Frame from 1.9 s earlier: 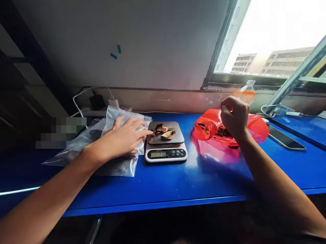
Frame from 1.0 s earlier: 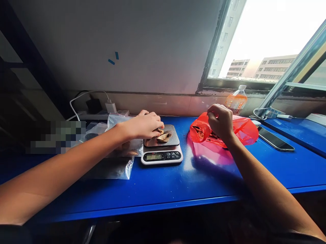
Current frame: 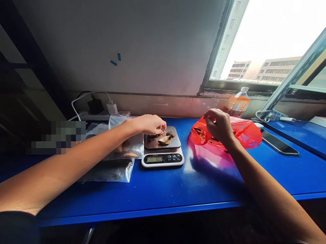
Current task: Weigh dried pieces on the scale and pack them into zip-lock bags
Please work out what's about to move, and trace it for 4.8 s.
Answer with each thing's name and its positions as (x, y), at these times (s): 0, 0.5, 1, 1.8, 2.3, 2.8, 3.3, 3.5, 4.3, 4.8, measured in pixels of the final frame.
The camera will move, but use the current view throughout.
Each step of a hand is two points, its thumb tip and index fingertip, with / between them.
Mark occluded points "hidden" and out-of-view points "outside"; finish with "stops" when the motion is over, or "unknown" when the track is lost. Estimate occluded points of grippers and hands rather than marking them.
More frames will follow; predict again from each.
left hand: (161, 132)/(164, 132) (162, 132)/(165, 130) (164, 127)/(166, 127) (141, 139)/(141, 138) (144, 139)/(146, 146) (147, 135)/(147, 137) (155, 133)/(157, 131) (157, 132)/(159, 131) (157, 143)/(157, 141) (157, 130)/(161, 129)
right hand: (209, 120)/(205, 122) (207, 121)/(203, 122) (206, 121)/(202, 122) (205, 122)/(201, 124) (205, 123)/(201, 124) (209, 120)/(204, 121) (208, 121)/(202, 122) (208, 121)/(202, 121) (218, 123)/(210, 122) (210, 118)/(206, 118)

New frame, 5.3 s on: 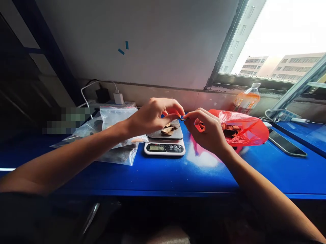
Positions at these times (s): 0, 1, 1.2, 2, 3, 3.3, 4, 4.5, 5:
bunch of dried pieces: (168, 129) (168, 129) (168, 129) (168, 129) (168, 129) (168, 129) (168, 129) (160, 126) (162, 128)
clear zip-lock bag: (121, 124) (121, 124) (121, 124) (121, 124) (121, 124) (121, 124) (109, 128) (111, 130) (112, 131)
thin dried piece: (182, 118) (152, 131) hidden hidden hidden hidden hidden hidden hidden
left hand: (179, 118)/(182, 116) (148, 128)/(153, 128) (148, 132)/(153, 134) (144, 130)/(147, 131) (143, 133)/(146, 134) (140, 122)/(146, 121) (127, 117)/(128, 112) (128, 118)/(131, 115) (129, 119)/(131, 115)
right hand: (187, 122)/(185, 122) (189, 122)/(187, 125) (190, 122)/(187, 125) (198, 121)/(196, 123) (270, 117)/(273, 125) unknown

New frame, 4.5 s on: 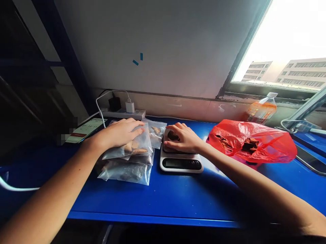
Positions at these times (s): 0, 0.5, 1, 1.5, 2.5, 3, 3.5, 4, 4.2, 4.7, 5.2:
red plastic bag: (251, 142) (251, 142) (251, 142) (251, 142) (248, 139) (253, 140) (253, 140) (248, 142) (245, 138) (251, 140) (251, 140)
bunch of dried pieces: (174, 136) (176, 139) (179, 137) (200, 120) hidden hidden hidden hidden hidden hidden hidden
clear zip-lock bag: (128, 142) (128, 143) (128, 143) (128, 142) (126, 135) (126, 135) (126, 135) (126, 135) (126, 135) (127, 138) (129, 140)
left hand: (143, 129)/(144, 125) (143, 129)/(144, 124) (143, 128)/(144, 124) (142, 128)/(144, 125) (190, 143)/(190, 140) (194, 139)/(195, 138) (262, 160)/(267, 162) (242, 130)/(245, 133) (208, 114)/(217, 117) (142, 120)/(140, 117) (138, 117)/(138, 115)
right hand: (163, 143)/(165, 130) (168, 143)/(173, 139) (176, 139)/(176, 139) (193, 124)/(196, 123) (236, 133)/(237, 140) (234, 150)/(235, 156) unknown

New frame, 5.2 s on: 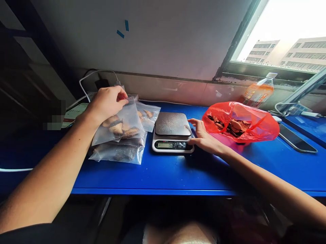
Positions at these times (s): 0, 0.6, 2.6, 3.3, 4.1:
red plastic bag: (240, 123) (240, 123) hidden (222, 110) (222, 110)
clear zip-lock bag: (118, 125) (122, 132) (179, 181) (171, 192) (174, 178)
left hand: (127, 101)/(127, 99) (134, 99)/(135, 100) (178, 139)/(176, 143) (185, 148)/(173, 147) (177, 138)/(167, 137)
right hand: (190, 142)/(187, 123) (190, 129)/(192, 111) unknown

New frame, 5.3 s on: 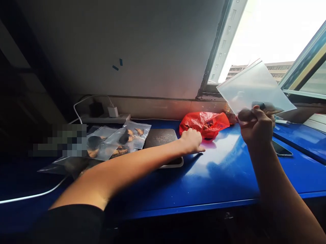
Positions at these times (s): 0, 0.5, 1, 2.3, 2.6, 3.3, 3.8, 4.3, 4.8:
clear zip-lock bag: (256, 93) (249, 99) hidden (240, 100) hidden (172, 173) (183, 191) (178, 181) (178, 183)
left hand: (206, 149)/(199, 139) (202, 136)/(200, 135) (190, 101)/(192, 105) (158, 136)/(160, 135) (163, 137)/(164, 133) (157, 149)/(151, 156) (163, 153)/(162, 159) (163, 155)/(158, 164) (163, 155)/(160, 163)

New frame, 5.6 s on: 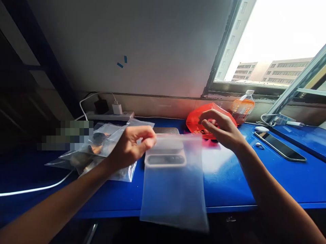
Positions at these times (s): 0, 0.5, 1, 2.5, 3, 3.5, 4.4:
clear zip-lock bag: (174, 182) (225, 167) (213, 169) stops
clear zip-lock bag: (137, 125) (137, 125) (147, 128) (155, 191) (163, 194) (153, 189) (181, 117)
left hand: (156, 141)/(153, 150) (148, 130)/(146, 136) (140, 128)/(143, 121) (171, 159)/(171, 166) (170, 159)/(170, 165) (165, 150)/(166, 152) (150, 123)/(145, 124)
right hand: (200, 125)/(197, 124) (215, 139)/(215, 144) (202, 134)/(204, 136) (170, 170)/(178, 172) (180, 148)/(181, 152) (193, 162)/(193, 165) (196, 131)/(196, 124)

